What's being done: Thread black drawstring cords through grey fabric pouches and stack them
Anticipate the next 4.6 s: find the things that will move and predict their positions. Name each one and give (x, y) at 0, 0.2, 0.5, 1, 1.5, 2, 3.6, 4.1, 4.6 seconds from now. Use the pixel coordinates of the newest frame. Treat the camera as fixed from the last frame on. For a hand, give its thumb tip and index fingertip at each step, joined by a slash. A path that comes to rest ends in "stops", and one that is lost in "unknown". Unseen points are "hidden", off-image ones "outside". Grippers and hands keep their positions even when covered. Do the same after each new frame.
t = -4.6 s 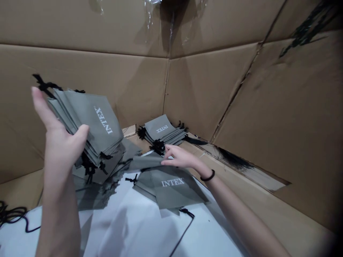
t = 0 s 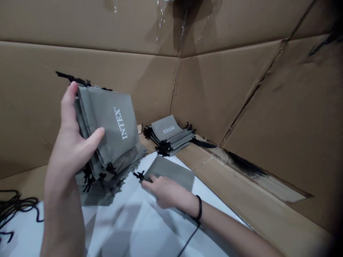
thick stack of grey drawstring pouches: (106, 130) (116, 133) (150, 142) (176, 156) (173, 168) (150, 207) (151, 216) (162, 205) (160, 167)
small batch of grey drawstring pouches: (169, 176) (168, 172) (170, 167) hidden hidden hidden hidden hidden hidden
left hand: (107, 130)/(77, 80) (121, 136)/(81, 83) (143, 149)/(129, 98) (185, 172)/(174, 137) (161, 175)/(149, 158) (130, 223)/(118, 196) (130, 229)/(127, 205) (136, 209)/(130, 186) (139, 173)/(147, 152)
right hand: (160, 197)/(148, 189) (167, 180)/(151, 173) (156, 176)/(158, 181) (148, 201)/(146, 198) (175, 172)/(192, 167) (173, 213)/(163, 190) (159, 221)/(156, 225) (163, 212)/(161, 209) unknown

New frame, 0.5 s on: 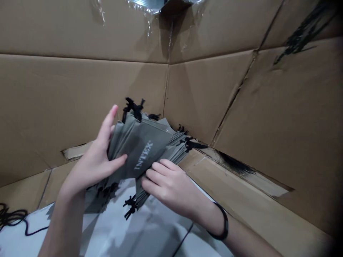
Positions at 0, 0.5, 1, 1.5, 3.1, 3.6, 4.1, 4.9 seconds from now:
thick stack of grey drawstring pouches: (138, 146) (165, 159) (162, 171) (143, 210) (143, 220) (155, 208) (150, 170) (127, 132)
left hand: (132, 154)/(116, 106) (170, 174)/(163, 140) (150, 178)/(140, 162) (122, 228)/(111, 202) (122, 235)/(120, 210) (128, 213)/(122, 190) (130, 177)/(137, 157) (112, 149)/(115, 129)
right hand: (147, 180)/(149, 184) (138, 204)/(137, 202) (164, 175)/(177, 168) (164, 215)/(155, 193) (151, 224)/(148, 229) (157, 215)/(155, 213) unknown

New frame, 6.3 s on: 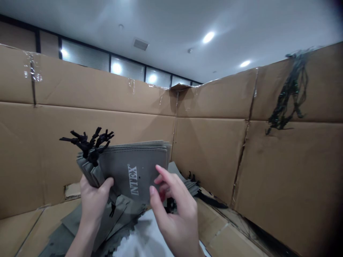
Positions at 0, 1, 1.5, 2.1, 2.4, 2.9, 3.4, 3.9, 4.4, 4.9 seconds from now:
thick stack of grey drawstring pouches: (129, 170) (136, 174) (134, 177) (133, 175) (135, 176) (135, 177) (138, 181) (138, 181) (138, 180) (135, 178)
left hand: (111, 176)/(106, 171) (115, 176)/(110, 169) (113, 176)/(108, 167) (116, 177)/(111, 173) (118, 178)/(113, 174) (117, 178)/(112, 173) (118, 179)/(114, 173) (119, 178)/(115, 171) (119, 178)/(114, 172) (117, 177)/(111, 172)
right hand: (157, 187)/(156, 165) (148, 194)/(144, 199) (145, 199)/(150, 215) (168, 177)/(165, 171) (172, 175)/(168, 175) (169, 180)/(166, 181) (178, 175)/(174, 160) (176, 176)/(171, 173) (178, 179)/(175, 164) (171, 186)/(165, 162)

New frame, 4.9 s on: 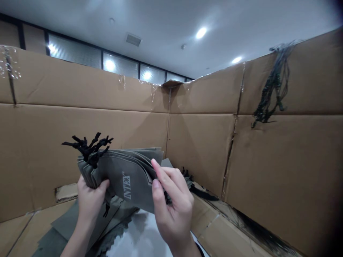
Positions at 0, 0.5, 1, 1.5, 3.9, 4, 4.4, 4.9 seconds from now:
thick stack of grey drawstring pouches: (123, 177) (122, 177) (120, 176) (119, 176) (124, 179) (126, 181) (151, 234) outside
right hand: (157, 183)/(150, 159) (149, 188)/(139, 176) (147, 189)/(137, 174) (147, 193)/(139, 183) (144, 190)/(151, 155) (143, 186)/(149, 159) (167, 238)/(163, 225) outside/(163, 252)

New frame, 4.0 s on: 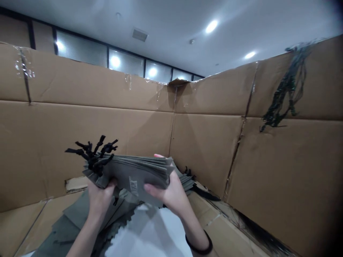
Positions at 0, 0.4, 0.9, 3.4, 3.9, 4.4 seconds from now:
thick stack of grey drawstring pouches: (131, 178) (153, 229) (158, 250) (172, 175) (168, 176) (168, 174)
right hand: (147, 184)/(153, 158) (168, 233)/(165, 220) outside/(164, 245) (183, 201)/(174, 183) (170, 200)/(167, 186) (169, 196)/(166, 184)

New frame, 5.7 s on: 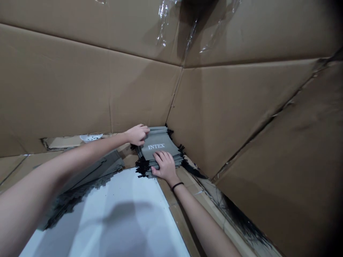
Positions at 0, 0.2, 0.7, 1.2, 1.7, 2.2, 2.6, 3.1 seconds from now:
left hand: (144, 143)/(143, 141) (150, 137)/(151, 127) (151, 134)/(151, 127) (148, 133)/(151, 130) (148, 133)/(151, 128) (133, 137)/(136, 134) (99, 195)/(105, 194) outside
right hand: (151, 166)/(152, 155) (151, 166)/(152, 154) (151, 165)/(152, 154) (151, 167)/(151, 158) (150, 167)/(149, 153) (150, 166)/(150, 154) (151, 167)/(151, 156) (155, 177)/(153, 167)

